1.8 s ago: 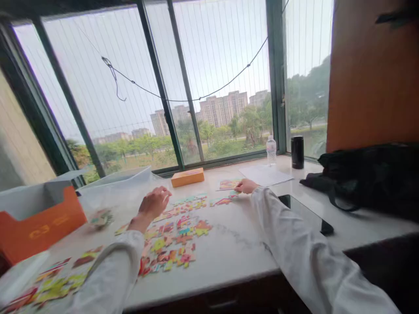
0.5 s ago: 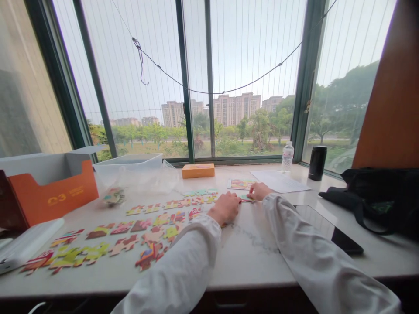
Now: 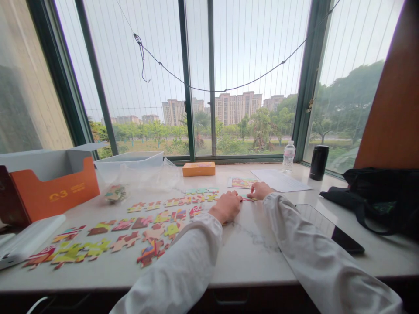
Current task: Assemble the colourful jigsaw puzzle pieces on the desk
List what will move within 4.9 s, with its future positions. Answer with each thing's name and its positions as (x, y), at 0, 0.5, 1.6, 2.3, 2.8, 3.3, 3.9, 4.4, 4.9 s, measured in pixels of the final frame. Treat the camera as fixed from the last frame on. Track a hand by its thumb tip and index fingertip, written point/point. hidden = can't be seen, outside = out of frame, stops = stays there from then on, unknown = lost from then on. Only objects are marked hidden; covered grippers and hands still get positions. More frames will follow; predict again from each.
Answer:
mint green puzzle piece: (190, 192) (190, 192) (190, 192) (190, 192) (190, 192) (209, 190) (234, 187) (251, 192) (261, 195)
left hand: (237, 204)/(240, 203) (237, 204)/(240, 204) (235, 203)/(241, 201) (221, 195)/(223, 193) (187, 197)/(191, 188) (190, 188)/(185, 184) (229, 191)/(235, 181) (239, 200)/(242, 192) (241, 203)/(242, 202)
right hand: (249, 196)/(252, 195) (248, 196)/(252, 195) (247, 195)/(251, 196) (245, 190)/(249, 191) (240, 191)/(244, 194) (234, 191)/(238, 195) (236, 195)/(235, 188) (251, 192)/(253, 191) (258, 195)/(264, 195)

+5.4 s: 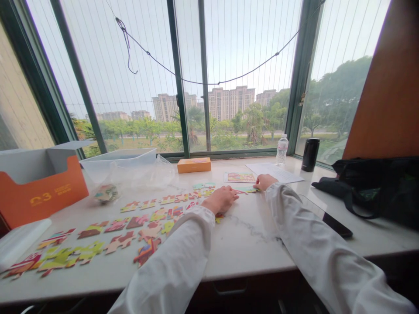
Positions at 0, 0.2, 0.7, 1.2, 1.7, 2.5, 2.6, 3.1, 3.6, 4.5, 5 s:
left hand: (238, 197)/(237, 197) (239, 198)/(237, 198) (240, 198)/(238, 197) (240, 198)/(238, 195) (239, 197)/(238, 197) (200, 187)/(201, 184) (196, 191)/(197, 188) (196, 191)/(196, 188) (194, 189)/(194, 187) (196, 187)/(193, 185) (188, 182)/(189, 178)
right hand: (254, 187)/(257, 185) (254, 187)/(256, 185) (252, 188)/(256, 186) (251, 189)/(255, 187) (253, 188)/(244, 185) (230, 188)/(230, 186) (226, 193)/(225, 192) (223, 194)/(223, 194) (223, 193)/(223, 193) (224, 193)/(224, 194) (226, 192)/(226, 193)

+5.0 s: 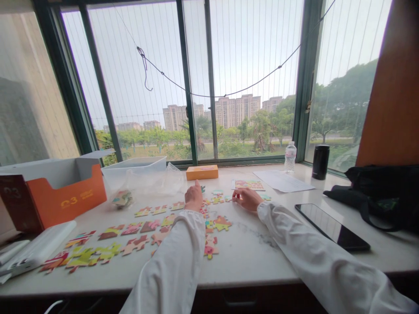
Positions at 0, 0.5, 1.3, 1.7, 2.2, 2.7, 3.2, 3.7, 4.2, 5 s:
mint green puzzle piece: (202, 188) (213, 183) (230, 188) (229, 189) (228, 189) (228, 188) (229, 189) (230, 191) stops
left hand: (197, 189)/(198, 185) (209, 182)/(209, 173) (225, 193)/(230, 184) (226, 197)/(228, 186) (226, 196)/(229, 186) (226, 196)/(230, 186) (225, 196)/(229, 185) (228, 199)/(231, 188) (230, 201)/(233, 190) (230, 200)/(232, 191)
right hand: (234, 199)/(233, 200) (234, 195)/(234, 196) (234, 195)/(236, 194) (233, 194)/(235, 193) (232, 192)/(235, 191) (231, 192)/(234, 191) (234, 188)/(235, 190) (235, 190)/(234, 187) stops

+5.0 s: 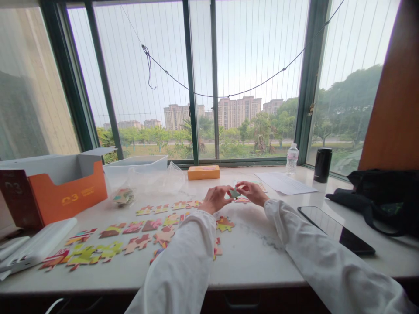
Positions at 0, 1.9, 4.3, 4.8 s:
mint green puzzle piece: (234, 194) (273, 196) hidden hidden
left hand: (233, 200)/(235, 191) (232, 202)/(234, 200) (222, 197)/(229, 182) (223, 206)/(224, 204)
right hand: (237, 189)/(236, 188) (273, 197)/(279, 194) unknown

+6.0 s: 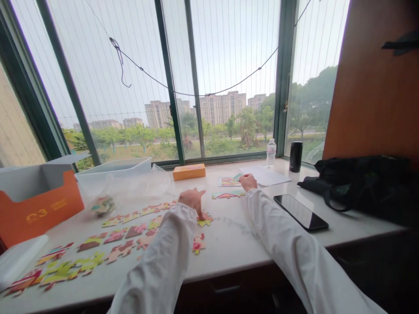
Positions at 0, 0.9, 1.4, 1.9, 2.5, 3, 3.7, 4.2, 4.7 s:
mint green puzzle piece: (238, 177) (236, 175) (237, 176) (238, 176) (239, 174) (239, 174) (240, 174) (240, 176) (255, 179)
left hand: (202, 223)/(206, 192) (162, 216)/(167, 211) (156, 258)/(159, 248) (179, 252)/(184, 234) (200, 253)/(199, 233) (219, 233)/(211, 220) (207, 235)/(204, 223) (222, 207)/(211, 209) (221, 199)/(220, 195)
right hand: (242, 178)/(244, 177) (240, 176)/(242, 176) (241, 177)/(243, 176) (242, 177)/(244, 176) (243, 175)/(245, 175) (243, 175)/(245, 175) (243, 176)/(245, 176) (242, 180)/(243, 180) (255, 178)/(256, 177)

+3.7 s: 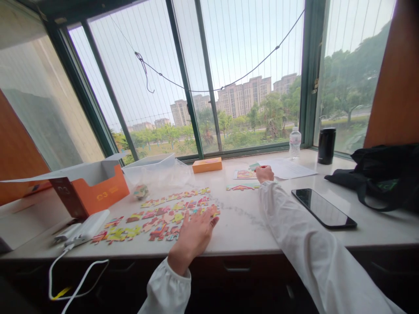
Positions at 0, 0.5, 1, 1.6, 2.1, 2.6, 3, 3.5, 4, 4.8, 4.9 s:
mint green puzzle piece: (255, 167) (255, 169) (272, 171) (266, 179) (274, 183) (272, 183) (272, 184) (274, 182) hidden hidden hidden
left hand: (217, 220)/(216, 211) (232, 197)/(223, 199) (233, 190)/(234, 186) (233, 190)/(233, 191) unknown
right hand: (258, 169)/(261, 168) (257, 172)/(258, 172) (272, 170)/(273, 169) (266, 180)/(267, 177) (268, 181)/(272, 181) (263, 184)/(272, 182) (264, 185)/(270, 181) (267, 177)/(270, 176) (266, 183)/(268, 181) (264, 177)/(265, 176) (263, 180)/(264, 179)

